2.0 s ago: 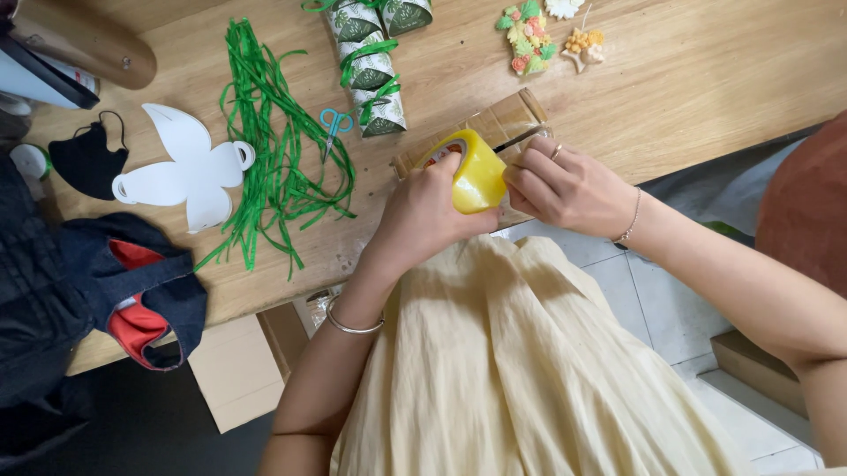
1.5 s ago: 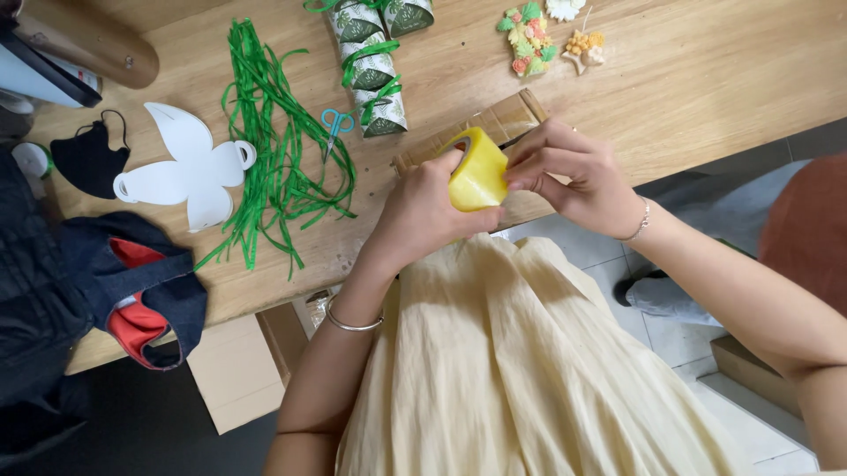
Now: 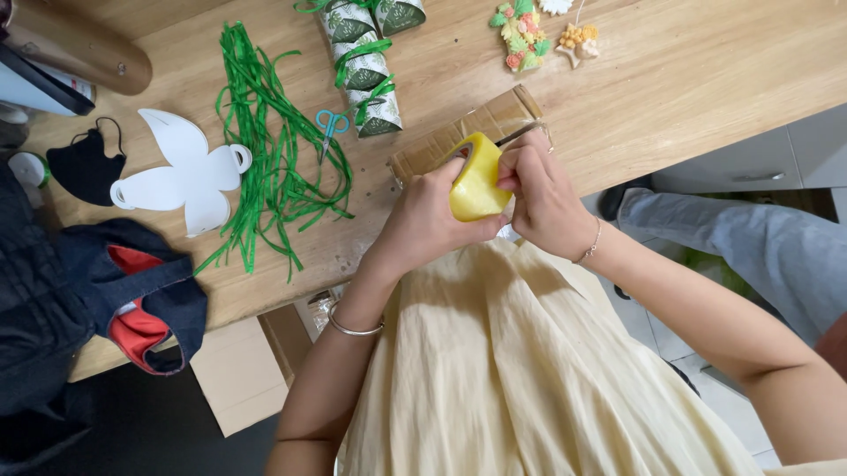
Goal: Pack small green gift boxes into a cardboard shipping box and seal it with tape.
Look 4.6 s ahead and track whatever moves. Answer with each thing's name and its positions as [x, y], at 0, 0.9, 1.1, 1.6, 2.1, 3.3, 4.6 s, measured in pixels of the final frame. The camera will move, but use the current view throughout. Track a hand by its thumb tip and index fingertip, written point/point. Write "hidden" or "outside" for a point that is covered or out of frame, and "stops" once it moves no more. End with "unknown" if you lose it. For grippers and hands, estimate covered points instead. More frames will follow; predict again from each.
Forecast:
yellow packing tape roll: [476, 178] [479, 174] [482, 171] [509, 202] [488, 229] [382, 286] [518, 234]
left hand: [505, 220]/[483, 173] [507, 214]/[479, 160] [511, 215]/[474, 153] [530, 266]/[508, 206] [482, 285]/[483, 237] [305, 311]/[351, 285] [478, 279]/[498, 229]
right hand: [518, 181]/[504, 169] [501, 162]/[505, 160] [502, 149]/[507, 152] [580, 60]/[576, 80] [627, 89]/[631, 76] [438, 223]/[431, 201] [462, 138]/[465, 137]

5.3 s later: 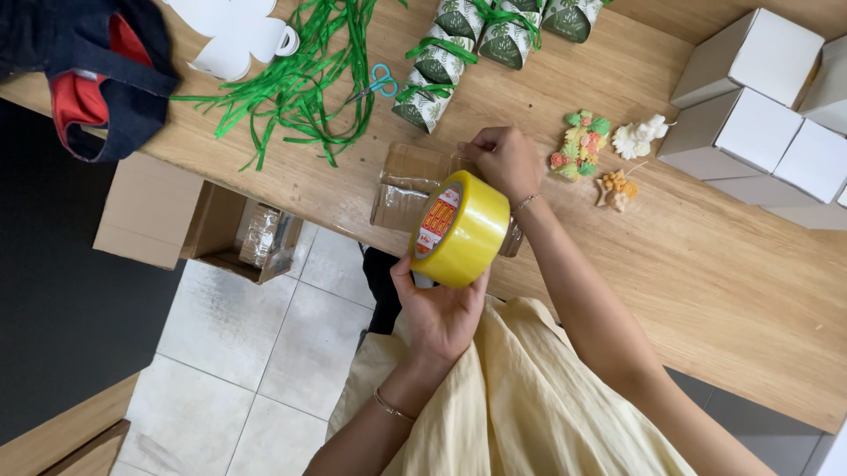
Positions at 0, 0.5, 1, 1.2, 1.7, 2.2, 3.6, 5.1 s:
yellow packing tape roll: [459, 229] [457, 231] [458, 228] [451, 224] [464, 184] [450, 160] [433, 239] [426, 231]
taped brown cardboard box: [423, 188] [423, 188] [423, 188] [423, 188] [423, 188] [423, 188] [472, 162] [466, 147]
left hand: [407, 251]/[447, 226] [406, 252]/[445, 232] [405, 250]/[443, 227] [401, 247]/[438, 221] [426, 213]/[478, 247] [424, 222]/[426, 117] [452, 201]/[440, 104] [498, 208]/[517, 137]
right hand: [461, 147]/[471, 150] [507, 136]/[505, 132] [462, 167]/[436, 146] [449, 156]/[442, 138] [449, 200]/[514, 142] [440, 160]/[492, 119] [419, 239]/[452, 223] [440, 244]/[454, 223]

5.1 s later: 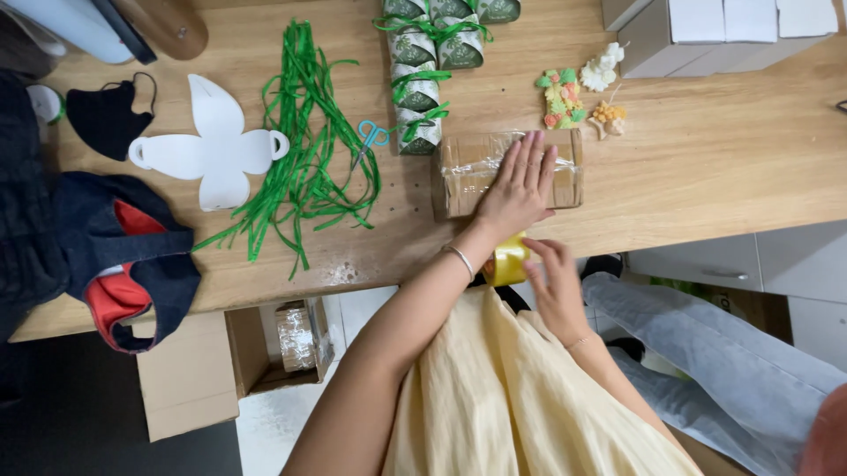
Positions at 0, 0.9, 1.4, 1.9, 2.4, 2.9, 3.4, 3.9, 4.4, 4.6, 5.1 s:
taped brown cardboard box: [503, 172] [519, 161] [503, 167] [515, 184] stops
small turquoise scissors: [369, 139] [373, 152] [478, 188] [613, 233] [577, 270] [557, 249] [553, 250] [544, 244] [540, 240] [538, 240] [563, 250]
left hand: [555, 211]/[549, 145] [575, 207]/[563, 139] [554, 188]/[557, 144] [557, 181]/[559, 157] [524, 272]/[492, 253] [517, 261]/[516, 260] [520, 262]/[513, 261] [518, 262]/[512, 260] [518, 262]/[512, 260] [519, 261]/[513, 260] [510, 266]/[494, 272]
right hand: [528, 266]/[532, 242] [381, 127]/[376, 121] [438, 89]/[427, 73] [619, 250]/[617, 243] [570, 278]/[575, 279] [554, 269]/[583, 266] [549, 270]/[576, 260] [541, 264]/[571, 247] [540, 260]/[560, 241] [539, 259]/[558, 240] [556, 261]/[565, 256]

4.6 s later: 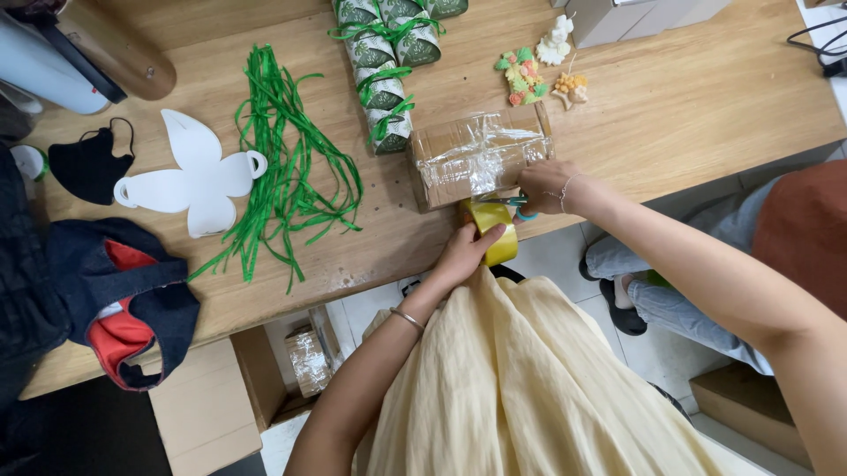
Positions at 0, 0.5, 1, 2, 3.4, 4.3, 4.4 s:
taped brown cardboard box: [480, 155] [480, 155] [480, 152] outside outside outside outside
small turquoise scissors: [515, 204] [535, 201] [579, 195] [582, 181] [580, 189] stops
green gift box with ribbon: [390, 130] [390, 130] [390, 130] [390, 130] [390, 130] [390, 130] [453, 143]
left hand: [501, 226]/[497, 230] [493, 233]/[480, 243] [488, 196]/[489, 111] [577, 48]/outside outside [474, 176]/[429, 151] [470, 173]/[448, 109]
right hand: [520, 222]/[535, 201] [532, 215]/[539, 209] [569, 208]/[587, 210] [568, 207]/[569, 205] [595, 196]/[595, 195] [531, 256]/[508, 230] [534, 244]/[515, 228]

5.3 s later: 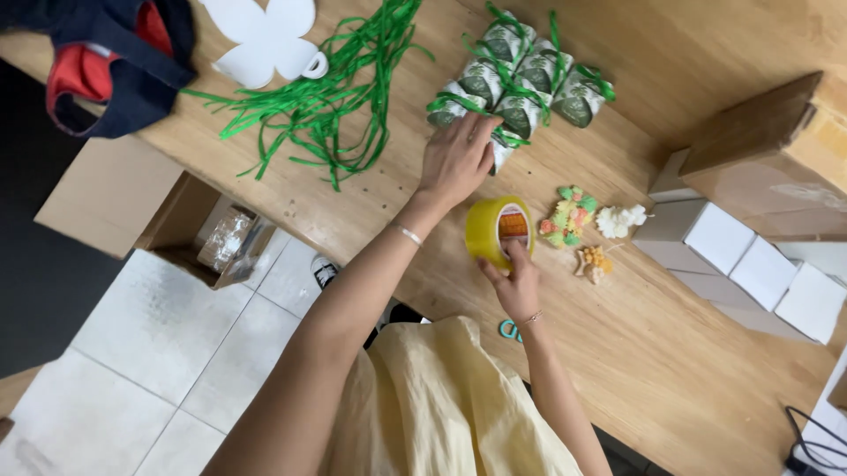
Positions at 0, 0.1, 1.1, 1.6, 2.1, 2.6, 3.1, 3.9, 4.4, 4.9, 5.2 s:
yellow packing tape roll: [499, 230] [500, 229] hidden hidden hidden hidden hidden hidden hidden [483, 277] [483, 277]
open brown cardboard box: [225, 238] [225, 238] [225, 238] [225, 238] [178, 270] [175, 273] [188, 265] [81, 337] [17, 425] [154, 411] [327, 339]
green gift box with ribbon: [500, 145] [490, 194] stops
left hand: [491, 146]/[497, 119] [412, 190]/[416, 174] [202, 364]/[195, 352] [187, 319]/[182, 320] [204, 279]/[189, 295] [202, 283]/[192, 298] [208, 284]/[197, 290] [110, 390]/[102, 361] [79, 389]/outside [166, 332]/[140, 317] [376, 276]/[351, 239]
right hand: [482, 260]/[496, 249] [476, 259]/[490, 246] [241, 331]/[229, 321] [224, 269]/[225, 267] [224, 244]/[230, 229] [218, 247]/[224, 240] [232, 246]/[238, 240] [194, 311]/[195, 304] [137, 430]/[124, 413] [300, 441]/[300, 422] [376, 410]/[378, 387]

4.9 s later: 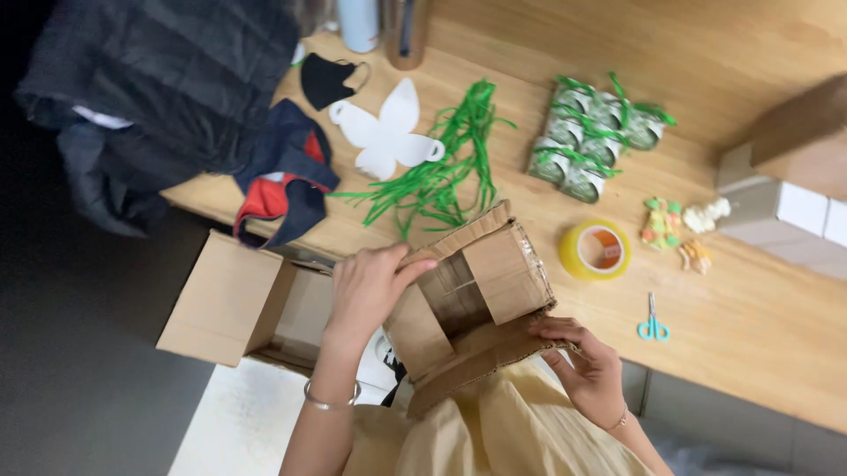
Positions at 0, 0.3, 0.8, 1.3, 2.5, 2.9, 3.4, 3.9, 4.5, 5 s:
open brown cardboard box: [470, 301] [539, 255] [556, 224] [544, 228] [515, 212] [524, 209] [522, 202] [517, 195] [499, 198] [502, 205]
green gift box with ribbon: [584, 181] [584, 181] [584, 181] [584, 181] [584, 181] [584, 181] [598, 144] [487, 211] [471, 194] [471, 194]
left hand: [434, 263]/[399, 266] [552, 216]/[520, 195] [550, 177]/[519, 152] [550, 183]/[534, 151] [445, 185]/[442, 153] [478, 221]/[484, 176] [480, 255]/[488, 160] [479, 246]/[472, 142] [454, 221]/[464, 193] [453, 218]/[468, 198]
right hand: [542, 353]/[540, 333] [573, 340]/[568, 320] [605, 312]/[589, 283] [556, 264]/[540, 248] [584, 268]/[591, 232] [629, 173]/[634, 174] [625, 140]/[637, 145] [496, 199]/[506, 201] [489, 200]/[482, 176] [588, 141]/[599, 119]

